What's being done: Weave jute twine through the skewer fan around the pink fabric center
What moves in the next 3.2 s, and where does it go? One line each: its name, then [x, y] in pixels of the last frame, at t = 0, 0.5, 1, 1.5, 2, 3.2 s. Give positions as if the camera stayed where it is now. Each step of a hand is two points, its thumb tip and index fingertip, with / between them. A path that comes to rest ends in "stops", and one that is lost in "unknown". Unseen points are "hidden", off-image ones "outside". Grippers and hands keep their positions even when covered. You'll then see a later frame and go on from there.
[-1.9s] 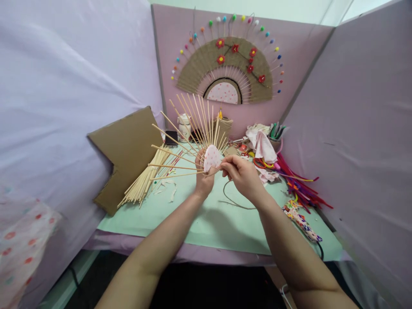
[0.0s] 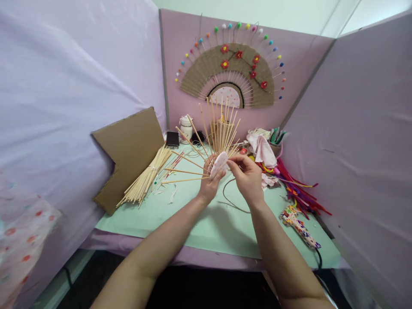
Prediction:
jute twine strand: [227, 197] [237, 199] stops
colorful patterned hot glue gun: [299, 225] [299, 225] [299, 218] [258, 196] [233, 197] [233, 195]
left hand: [223, 171]/[213, 156] [217, 164]/[215, 157] [212, 163]/[209, 155] [222, 169]/[217, 157] [227, 173]/[224, 160] [226, 174]/[223, 161]
right hand: [230, 161]/[230, 161] [278, 207]/[281, 202] [291, 223]/[294, 217] [241, 207]/[239, 206] [228, 205]/[226, 208] [228, 201]/[226, 203]

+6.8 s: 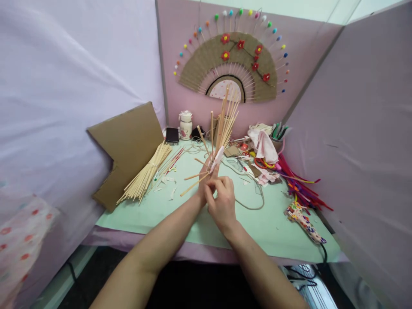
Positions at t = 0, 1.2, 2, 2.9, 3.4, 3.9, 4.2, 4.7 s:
skewer fan with pink fabric center: [217, 155] [219, 153] [203, 144] [208, 145] [208, 147] [208, 147] [210, 149] [202, 149]
jute twine strand: [254, 209] [260, 206] [211, 194] [213, 196] [213, 193] [214, 194] [213, 195] [216, 178]
left hand: [220, 164]/[215, 153] [223, 165]/[216, 152] [193, 158]/[205, 152] [200, 158]/[206, 152] [197, 158]/[205, 153] [201, 159]/[205, 153] [201, 159]/[205, 153] [188, 154]/[196, 150]
right hand: [208, 185]/[207, 187] [215, 166]/[214, 169] [198, 152]/[199, 154] [204, 153]/[205, 153] [207, 154]/[203, 152] [204, 163]/[196, 159] [210, 164]/[202, 154] [224, 168]/[223, 175]

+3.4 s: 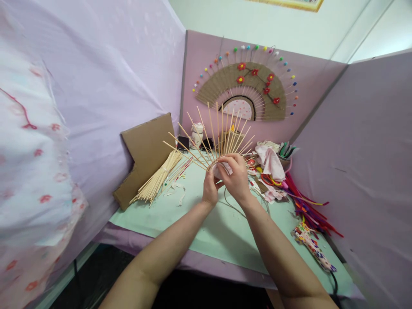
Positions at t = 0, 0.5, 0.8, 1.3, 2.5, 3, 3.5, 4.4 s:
skewer fan with pink fabric center: [221, 158] [222, 159] [223, 161] [215, 160] [234, 166] stops
jute twine strand: [227, 202] [227, 203] [228, 203] [227, 188] [230, 196] stops
left hand: [211, 168]/[218, 163] [214, 169]/[218, 164] [215, 169]/[218, 164] [202, 163]/[209, 159] [215, 168]/[211, 169] stops
right hand: [222, 165]/[219, 162] [218, 173]/[211, 168] [225, 174]/[219, 164] [235, 179]/[232, 187] [244, 178]/[246, 181] stops

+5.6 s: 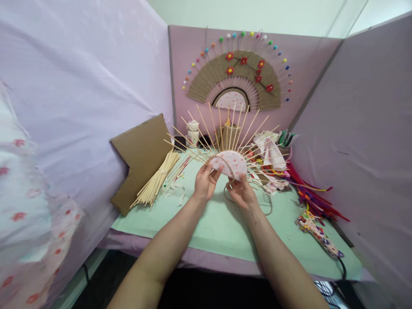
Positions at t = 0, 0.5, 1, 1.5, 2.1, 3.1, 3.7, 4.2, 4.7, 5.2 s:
skewer fan with pink fabric center: [229, 160] [226, 159] [229, 158] [231, 159] [228, 160] [228, 160] [223, 158] [224, 159] [217, 155] [227, 159]
jute twine strand: [225, 192] [222, 190] [223, 190] [222, 190] [221, 187] [221, 182] [227, 177] [221, 188] [222, 185] [217, 193]
left hand: [212, 162]/[212, 159] [216, 164]/[210, 158] [219, 168]/[210, 165] [220, 170]/[214, 167] [219, 172]/[216, 166] [217, 172]/[214, 165] [213, 166]/[202, 158] [211, 165]/[205, 163] [201, 160]/[193, 158] [212, 162]/[206, 161]
right hand: [242, 172]/[239, 173] [228, 177]/[230, 178] [228, 170]/[229, 166] [227, 173]/[228, 168] [223, 179]/[220, 170] [221, 180]/[219, 171] [226, 180]/[230, 177] [231, 169]/[232, 170] [230, 170]/[233, 177] [234, 169]/[233, 167]

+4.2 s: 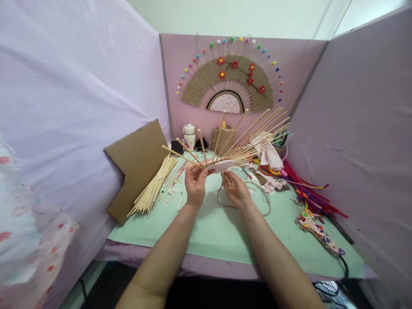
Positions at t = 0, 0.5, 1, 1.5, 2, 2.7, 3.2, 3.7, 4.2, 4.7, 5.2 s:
skewer fan with pink fabric center: [220, 162] [212, 159] [223, 162] [228, 162] [227, 162] [228, 162] [226, 164] stops
jute twine strand: [219, 191] [220, 188] [215, 197] [216, 196] [215, 196] [214, 196] [214, 196] [213, 198] stops
left hand: [207, 169]/[201, 167] [197, 165]/[189, 162] [208, 166]/[202, 165] [206, 166]/[203, 165] [207, 167]/[204, 168] [208, 169]/[200, 164] [206, 168]/[203, 169] [207, 169]/[204, 167] [207, 170]/[203, 168] [208, 171]/[203, 169] [220, 171]/[220, 166]
right hand: [228, 172]/[229, 172] [227, 173]/[231, 179] [231, 171]/[230, 170] [235, 171]/[237, 169] stops

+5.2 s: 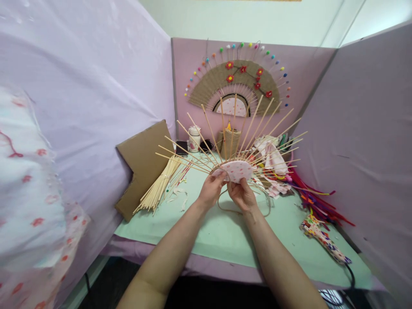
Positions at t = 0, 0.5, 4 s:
skewer fan with pink fabric center: [232, 167] [222, 163] hidden
left hand: [227, 172]/[226, 168] [219, 169]/[218, 167] unknown
right hand: [239, 175]/[241, 173] [233, 174]/[228, 179] [222, 196]/[223, 193]

